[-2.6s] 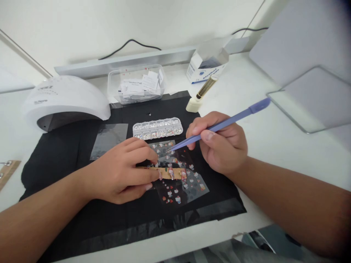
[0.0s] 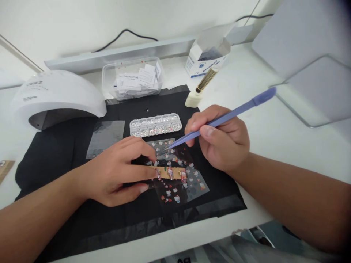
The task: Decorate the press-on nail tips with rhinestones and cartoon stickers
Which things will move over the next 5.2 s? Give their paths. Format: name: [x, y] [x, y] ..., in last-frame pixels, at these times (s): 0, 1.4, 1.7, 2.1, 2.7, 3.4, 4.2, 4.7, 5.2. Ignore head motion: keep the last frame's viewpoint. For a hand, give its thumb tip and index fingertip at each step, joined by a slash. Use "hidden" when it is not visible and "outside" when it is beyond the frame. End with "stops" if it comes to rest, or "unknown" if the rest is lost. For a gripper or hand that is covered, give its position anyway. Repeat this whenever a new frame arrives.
left hand: [144, 182]/[159, 177] [143, 183]/[160, 177] [145, 183]/[161, 178] [146, 182]/[162, 177] [146, 181]/[161, 177] [142, 175]/[156, 172] [125, 129]/[104, 140] [129, 132]/[110, 143] [128, 133]/[110, 142]
right hand: [199, 125]/[194, 131] [200, 124]/[195, 131] [199, 124]/[194, 130] [200, 124]/[195, 131] [200, 124]/[194, 131] [199, 124]/[195, 130] [202, 123]/[192, 127] [200, 121]/[191, 120] [201, 119]/[192, 114]

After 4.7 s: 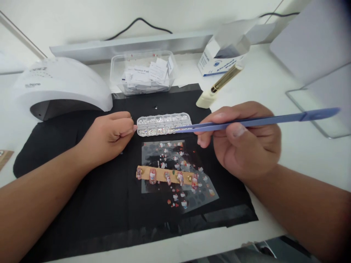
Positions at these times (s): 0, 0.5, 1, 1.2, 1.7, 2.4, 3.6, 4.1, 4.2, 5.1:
blue tweezers: [253, 123] [255, 119] [248, 119] [245, 118] [241, 121] [231, 119] [229, 120] [229, 119] [230, 117] [188, 89]
left hand: [136, 128]/[116, 139] [136, 130]/[116, 138] [134, 130]/[117, 138] [132, 131]/[117, 138] [131, 132]/[119, 139] [128, 128]/[127, 127] [143, 136]/[145, 130] stops
right hand: [227, 123]/[216, 121] [227, 120]/[219, 114] [219, 120]/[214, 114] [214, 122]/[213, 113] [211, 124]/[211, 116] [207, 123]/[204, 117] [206, 123]/[203, 118] [203, 122]/[202, 117] [203, 121]/[202, 116] [171, 92]/[176, 94]

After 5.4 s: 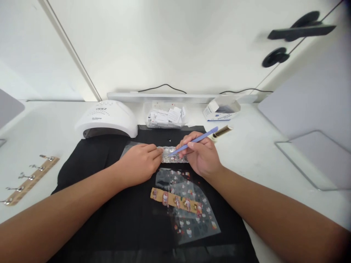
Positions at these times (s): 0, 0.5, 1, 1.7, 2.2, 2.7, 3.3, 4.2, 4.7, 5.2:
blue tweezers: [193, 142] [189, 145] [188, 147] [188, 150] [189, 152] [191, 153] [191, 153] [192, 156] stops
left hand: [159, 161]/[161, 159] [160, 148]/[161, 150] [160, 151]/[160, 153] stops
right hand: [186, 144]/[186, 144] [178, 149]/[177, 150] [176, 151]/[175, 152] [176, 153]/[173, 156] [175, 154]/[172, 157] [176, 155]/[172, 158] [176, 155]/[172, 158] [176, 158]/[172, 160] stops

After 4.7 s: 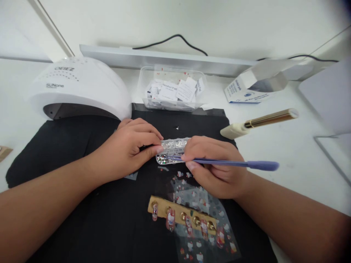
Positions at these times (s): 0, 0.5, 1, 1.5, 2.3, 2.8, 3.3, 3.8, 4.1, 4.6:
blue tweezers: [220, 162] [222, 163] [222, 164] [223, 164] [226, 164] [237, 155] [238, 157] [243, 158] [245, 164] [240, 160]
left hand: [162, 147]/[161, 150] [162, 147]/[161, 150] [162, 147]/[160, 151] [163, 147]/[161, 150] [162, 147]/[160, 150] [163, 148]/[161, 150] [162, 148]/[164, 150] [164, 161]/[166, 159] [163, 164]/[166, 163] [163, 164]/[165, 165]
right hand: [189, 160]/[185, 166] [190, 160]/[187, 167] [189, 161]/[185, 166] [190, 161]/[186, 167] [191, 161]/[187, 168] [197, 159]/[194, 161] [200, 164]/[196, 165] [212, 170]/[209, 169] [216, 175]/[216, 177] [209, 168]/[208, 168]

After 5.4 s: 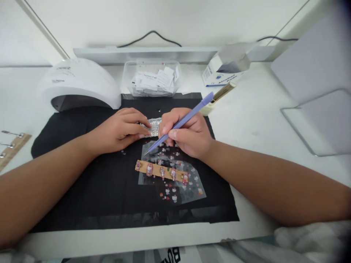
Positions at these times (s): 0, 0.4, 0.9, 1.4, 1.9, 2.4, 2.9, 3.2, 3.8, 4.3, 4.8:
blue tweezers: [179, 125] [177, 129] [179, 126] [176, 140] [178, 141] [180, 143] [182, 146] [182, 135] [177, 146] [179, 150] [178, 150]
left hand: [144, 134]/[150, 135] [116, 104]/[124, 101] [113, 133]/[117, 136] [120, 143]/[124, 144] [120, 144]/[124, 144] [121, 145]/[125, 144] [122, 146]/[125, 145] [121, 147]/[124, 146] [135, 172]/[139, 160] [129, 170]/[134, 168] [128, 170]/[137, 168]
right hand: [166, 134]/[166, 132] [165, 140]/[164, 136] [165, 133]/[163, 133] [161, 149]/[157, 155] [162, 152]/[156, 156] [161, 152]/[159, 159] [162, 154]/[159, 160] [164, 148]/[160, 153] [161, 157]/[158, 163] [160, 160]/[156, 166] [159, 159]/[154, 166]

